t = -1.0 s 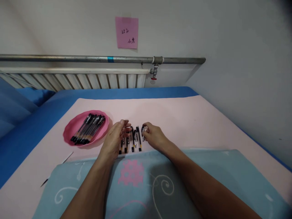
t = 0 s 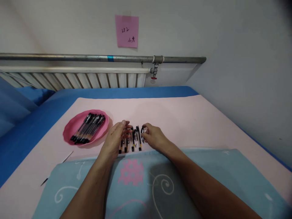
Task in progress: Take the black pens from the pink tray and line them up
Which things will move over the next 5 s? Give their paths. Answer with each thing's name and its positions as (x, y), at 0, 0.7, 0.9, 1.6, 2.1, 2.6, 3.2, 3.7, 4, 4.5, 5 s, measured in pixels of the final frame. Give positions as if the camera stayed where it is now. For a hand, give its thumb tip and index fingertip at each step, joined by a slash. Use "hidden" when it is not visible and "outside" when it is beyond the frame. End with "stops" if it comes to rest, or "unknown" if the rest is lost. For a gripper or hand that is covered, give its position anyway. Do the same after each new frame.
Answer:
black pen with clear barrel: hidden hidden hidden hidden (128, 120) (136, 125) (135, 145) (134, 142) (133, 141) (129, 138) (130, 133)
clear and black pen cap: hidden hidden hidden hidden (128, 111) (139, 117) (102, 123) hidden hidden hidden hidden
left hand: (125, 121)/(130, 122) (123, 120)/(127, 122) (123, 120)/(127, 123) (95, 126)/(93, 125) (127, 123)/(128, 120) (134, 127)/(133, 126) (107, 117)/(107, 116) (123, 122)/(126, 123) (122, 121)/(125, 122) (117, 119)/(119, 119) (116, 119)/(118, 119)
right hand: (143, 133)/(141, 128) (144, 135)/(141, 133) (145, 135)/(142, 133) (148, 131)/(146, 132) (137, 128)/(132, 127) (134, 132)/(134, 131) (135, 143)/(133, 145) (133, 141)/(133, 142) (132, 140)/(132, 142) (132, 138)/(131, 143) (131, 137)/(132, 139)

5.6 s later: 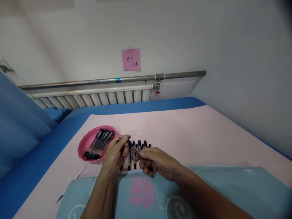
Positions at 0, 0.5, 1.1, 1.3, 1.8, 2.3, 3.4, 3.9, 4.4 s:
black pen with clear barrel: (140, 156) (144, 153) (151, 152) (159, 146) (155, 152) stops
thin black ink refill: hidden (124, 143) (129, 140) (124, 138) (128, 142) (130, 144) hidden hidden hidden
left hand: (127, 136)/(129, 136) (114, 132)/(114, 134) (121, 135)/(119, 136) (113, 134)/(111, 134) (120, 136)/(118, 136) (123, 137)/(121, 137) (138, 143)/(137, 143) (146, 146)/(145, 146) (150, 149)/(150, 148)
right hand: (140, 151)/(139, 158) (143, 152)/(144, 153) (149, 149)/(148, 151) (157, 143)/(155, 146) (154, 146)/(152, 145) (153, 147)/(151, 146) (157, 149)/(153, 146) (148, 152)/(145, 151) (152, 152)/(149, 151)

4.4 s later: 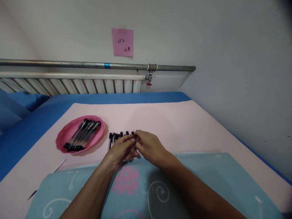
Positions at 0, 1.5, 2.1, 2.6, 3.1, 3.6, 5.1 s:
clear and black pen cap: hidden (131, 137) (143, 139) stops
black pen with clear barrel: hidden hidden hidden hidden hidden (125, 136) (128, 147)
left hand: (137, 139)/(137, 138) (134, 133)/(134, 127) (85, 120)/(88, 119) (79, 127)/(79, 126) (91, 128)/(89, 129) (123, 129)/(124, 128) (115, 127)/(116, 128)
right hand: (139, 142)/(135, 141) (135, 143)/(132, 142) (146, 139)/(146, 141) (145, 137)/(146, 141) (145, 135)/(146, 139) (129, 144)/(126, 145) (129, 152)/(130, 152)

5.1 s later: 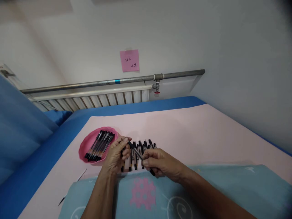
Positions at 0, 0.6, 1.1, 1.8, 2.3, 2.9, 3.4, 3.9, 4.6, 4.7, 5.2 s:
black pen with clear barrel: (142, 158) (142, 158) (144, 157) (143, 153) (164, 145) (161, 153) (160, 152) stops
clear and black pen cap: hidden hidden hidden hidden (115, 148) (122, 150) hidden hidden hidden hidden hidden
thin black ink refill: hidden hidden hidden hidden (125, 149) (133, 154) (151, 159) (164, 148) (162, 149) stops
right hand: (143, 163)/(145, 163) (142, 155)/(141, 162) (142, 157)/(143, 158) (145, 154)/(146, 156) (165, 144)/(162, 147) (163, 150)/(161, 152) (154, 161)/(153, 164) (165, 151)/(163, 149) (154, 153)/(152, 152) (152, 154)/(151, 152) (170, 154)/(165, 154)

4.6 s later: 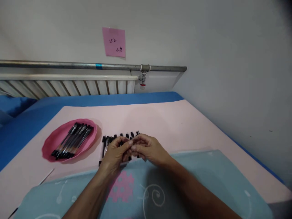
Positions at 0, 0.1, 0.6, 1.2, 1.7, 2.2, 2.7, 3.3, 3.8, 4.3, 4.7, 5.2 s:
clear and black pen cap: hidden hidden hidden (130, 145) (145, 136) (144, 140) stops
black pen with clear barrel: hidden hidden hidden hidden hidden hidden hidden (73, 132) (140, 137) (142, 141) (142, 143) (140, 143)
clear and black pen cap: hidden hidden hidden hidden hidden hidden hidden (75, 120) (130, 122) (121, 130) (120, 132) (119, 132)
left hand: (132, 139)/(128, 143) (133, 140)/(128, 144) (132, 139)/(130, 142) (132, 138)/(132, 134) (112, 129)/(113, 125) (62, 129)/(63, 127) (77, 128)/(73, 130) (80, 123)/(77, 124) (129, 118)/(128, 118) (131, 125)/(134, 124) (130, 125)/(132, 125) (128, 126)/(130, 125)
right hand: (134, 146)/(133, 144) (133, 146)/(132, 144) (150, 145)/(146, 145) (137, 150)/(135, 150) (147, 138)/(146, 137) (145, 137)/(145, 141) (145, 136)/(145, 141) (146, 134)/(145, 137) (143, 142)/(142, 147) (143, 140)/(140, 145) (143, 143)/(142, 147) (141, 141)/(137, 147)

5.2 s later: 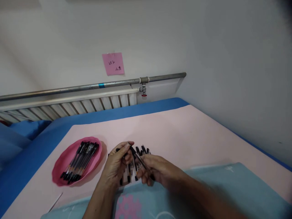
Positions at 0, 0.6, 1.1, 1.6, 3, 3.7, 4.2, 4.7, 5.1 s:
black pen with clear barrel: (142, 163) (145, 162) (148, 174) (153, 169) (155, 160) (153, 160) stops
clear and black pen cap: (120, 152) (121, 152) (119, 152) (118, 151) (106, 149) (128, 154) (130, 156) (133, 158) (137, 159)
thin black ink refill: hidden hidden (133, 153) (135, 153) (124, 150) (145, 161) (158, 156) (155, 158) (155, 158)
left hand: (129, 144)/(132, 143) (130, 144)/(133, 143) (129, 144)/(130, 142) (129, 146)/(129, 145) (116, 142)/(113, 145) (138, 149)/(137, 153) (139, 151)/(141, 152) (143, 156)/(145, 153) (148, 159)/(148, 151)
right hand: (143, 161)/(141, 167) (143, 163)/(143, 165) (143, 164)/(142, 171) (145, 159)/(146, 166) (156, 155)/(153, 154) (148, 162)/(146, 166) (158, 154)/(156, 152) (155, 151)/(152, 152) (150, 163)/(147, 160)

